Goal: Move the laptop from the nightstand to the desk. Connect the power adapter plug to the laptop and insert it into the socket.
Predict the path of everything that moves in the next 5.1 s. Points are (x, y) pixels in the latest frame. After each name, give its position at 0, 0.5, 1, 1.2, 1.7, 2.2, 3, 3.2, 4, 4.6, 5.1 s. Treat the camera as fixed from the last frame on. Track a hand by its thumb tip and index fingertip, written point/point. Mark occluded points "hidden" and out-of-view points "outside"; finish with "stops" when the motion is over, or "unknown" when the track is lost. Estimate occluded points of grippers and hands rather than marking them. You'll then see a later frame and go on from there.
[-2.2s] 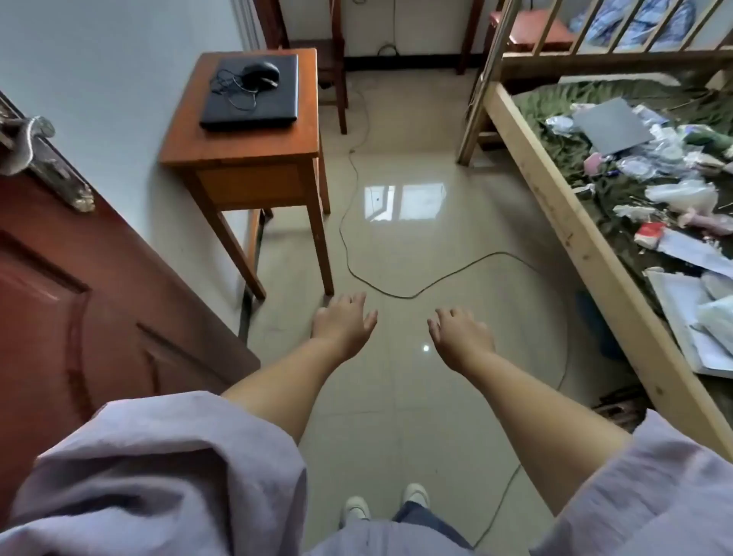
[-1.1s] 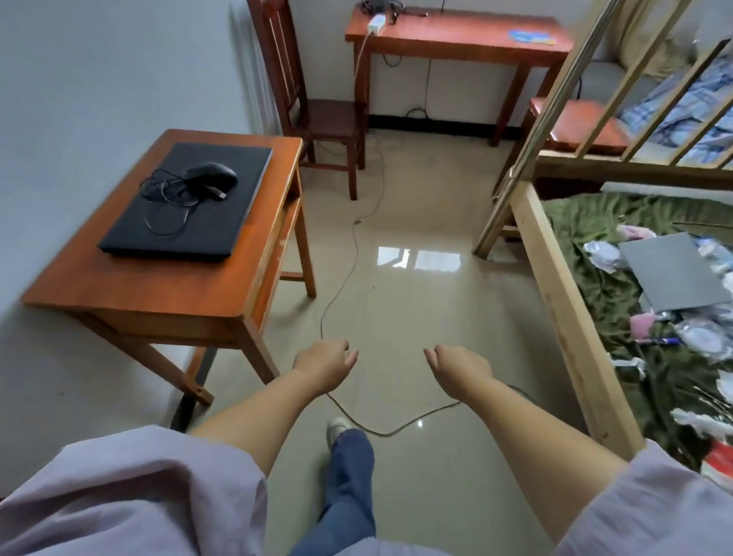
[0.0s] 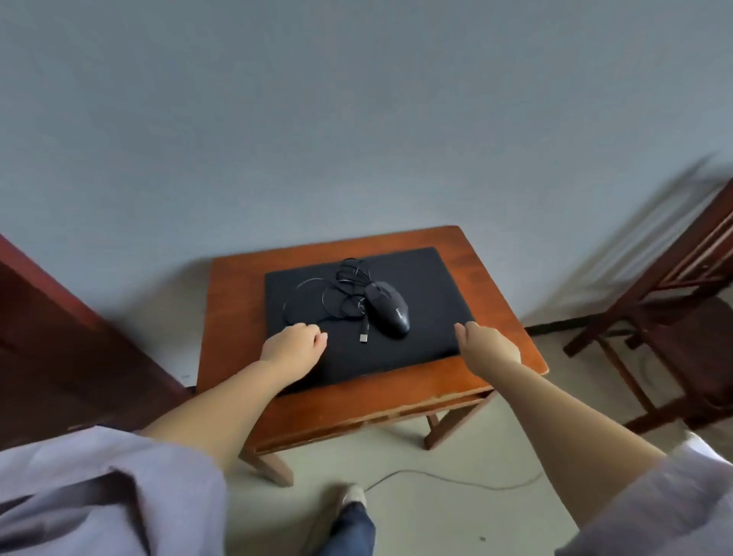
black laptop: (366, 318) (370, 323) (372, 328) (391, 317) (590, 384) outside outside outside outside outside outside
left hand: (321, 330)/(311, 349) (273, 303)/(262, 305) (274, 294)/(267, 322) (301, 267)/(291, 295) (530, 280)/(502, 299) outside outside outside outside outside outside
right hand: (474, 347)/(464, 334) (446, 282)/(454, 285) (451, 274)/(459, 297) (480, 274)/(481, 301) outside/(726, 461) outside outside outside outside outside outside

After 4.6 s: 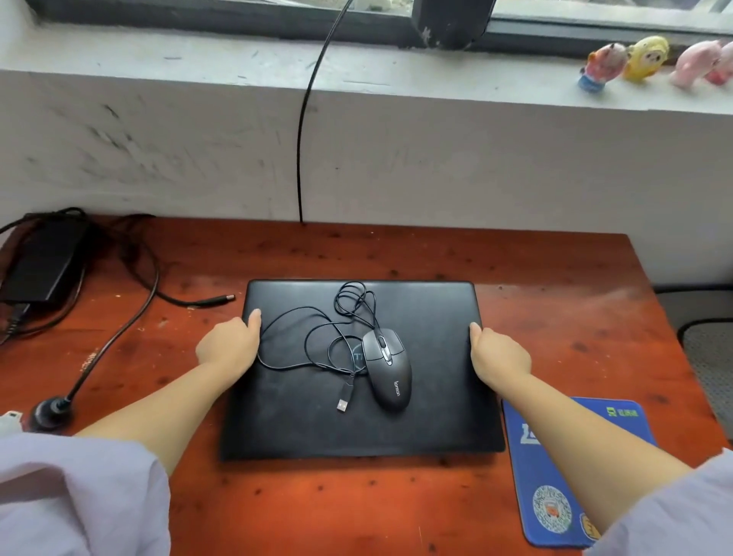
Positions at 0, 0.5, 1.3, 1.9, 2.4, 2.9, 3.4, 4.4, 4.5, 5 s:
black laptop: (362, 367) (363, 368) (352, 364) (343, 352) (316, 344) (301, 339) (287, 335) (278, 332) (278, 334) (36, 512)
black power adapter with cords: (48, 261) (48, 261) (49, 262) (44, 259) (30, 258) (25, 256) (22, 256) (32, 256) (32, 257) outside
left hand: (254, 310)/(237, 335) (254, 318)/(237, 333) (212, 313)/(214, 294) (223, 295)/(228, 290) (222, 283)/(228, 280) (220, 286)/(228, 282) (219, 284)/(225, 281) (237, 298)/(239, 297) (239, 299)/(239, 296) (148, 346)/(163, 332)
right hand: (478, 325)/(486, 343) (473, 328)/(486, 341) (264, 270)/(277, 274) (264, 261)/(285, 284) (265, 250)/(279, 271) (266, 247)/(282, 269) (267, 248)/(283, 271) (268, 271)/(285, 289) (272, 274)/(282, 284) (216, 300)/(207, 303)

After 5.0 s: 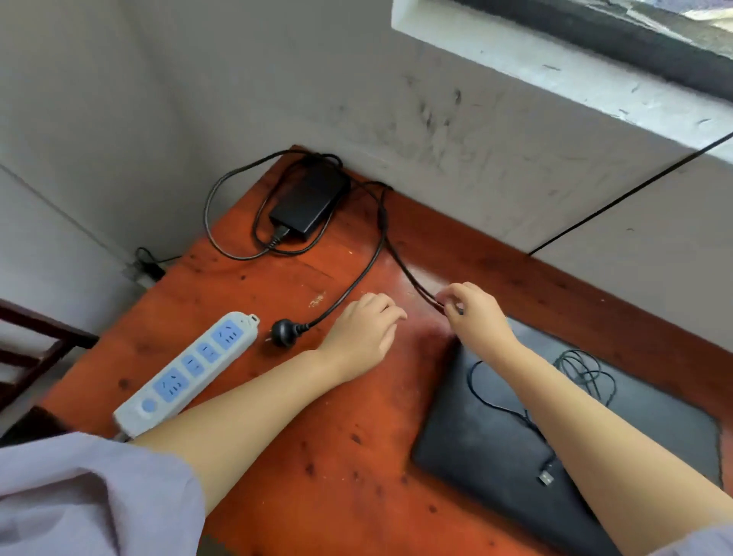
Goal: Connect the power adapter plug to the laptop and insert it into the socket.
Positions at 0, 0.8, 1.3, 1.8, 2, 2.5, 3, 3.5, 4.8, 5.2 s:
black power adapter with cords: (310, 198) (279, 203) (277, 208) (282, 209) (284, 208) (290, 208) (294, 207) (296, 206) (303, 203) (311, 199)
left hand: (393, 323)/(403, 315) (238, 363)/(216, 327) (234, 356)/(212, 319) (232, 355)/(211, 321) (232, 355)/(210, 321) (232, 355)/(211, 321) (232, 356)/(212, 323) (233, 356)/(210, 319) (233, 354)/(212, 320) (218, 372)/(205, 343)
right hand: (449, 304)/(436, 301) (252, 303)/(247, 305) (226, 316)/(215, 313) (219, 330)/(224, 324) (212, 324)/(218, 318) (219, 324)/(222, 319) (214, 320)/(221, 315) (209, 319)/(221, 313) (213, 334)/(224, 326) (296, 331)/(304, 310)

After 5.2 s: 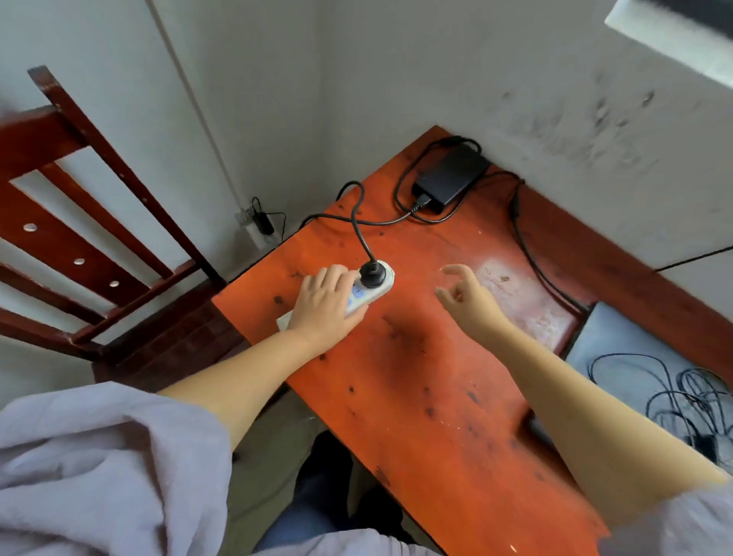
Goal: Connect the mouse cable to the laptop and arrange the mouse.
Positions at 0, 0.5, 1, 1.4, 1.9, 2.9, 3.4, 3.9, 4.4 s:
left hand: (362, 307)/(353, 281) (545, 378)/(557, 355) (628, 405)/(618, 394) (696, 420)/(698, 418) outside outside outside outside outside
right hand: (438, 287)/(443, 271) (642, 428)/(629, 415) (695, 460)/(730, 461) outside outside outside outside outside outside

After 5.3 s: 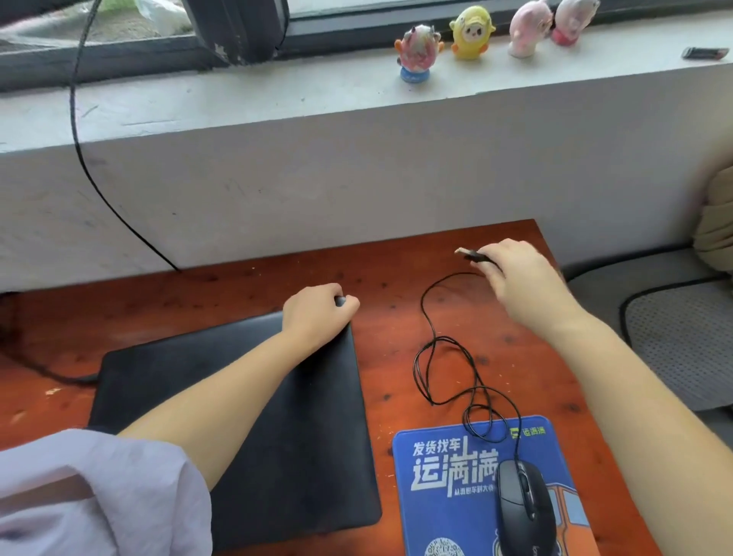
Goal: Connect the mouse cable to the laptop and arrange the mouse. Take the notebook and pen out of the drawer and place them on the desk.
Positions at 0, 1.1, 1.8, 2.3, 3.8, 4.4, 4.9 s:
black wired mouse: (526, 510) (528, 527) stops
left hand: (347, 298)/(333, 315) (332, 288)/(324, 302) (336, 291)/(328, 305) (335, 289)/(327, 303) (343, 294)/(335, 308) (357, 312)/(347, 318) (340, 347)/(334, 323)
right hand: (480, 265)/(477, 263) (362, 335)/(359, 328) (367, 335)/(357, 323) (360, 333)/(352, 322) (361, 337)/(361, 328) (366, 343)/(367, 334) (420, 369)/(417, 349)

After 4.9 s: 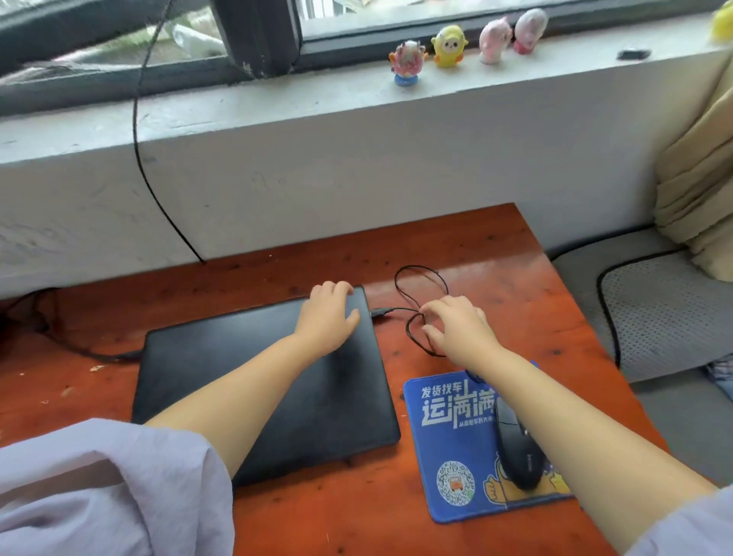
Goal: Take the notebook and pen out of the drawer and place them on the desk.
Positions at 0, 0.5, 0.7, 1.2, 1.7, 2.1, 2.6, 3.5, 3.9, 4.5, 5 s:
left hand: (354, 309)/(347, 292) outside outside outside outside outside outside outside outside outside outside
right hand: (423, 323)/(420, 308) outside outside outside outside outside outside outside outside outside outside

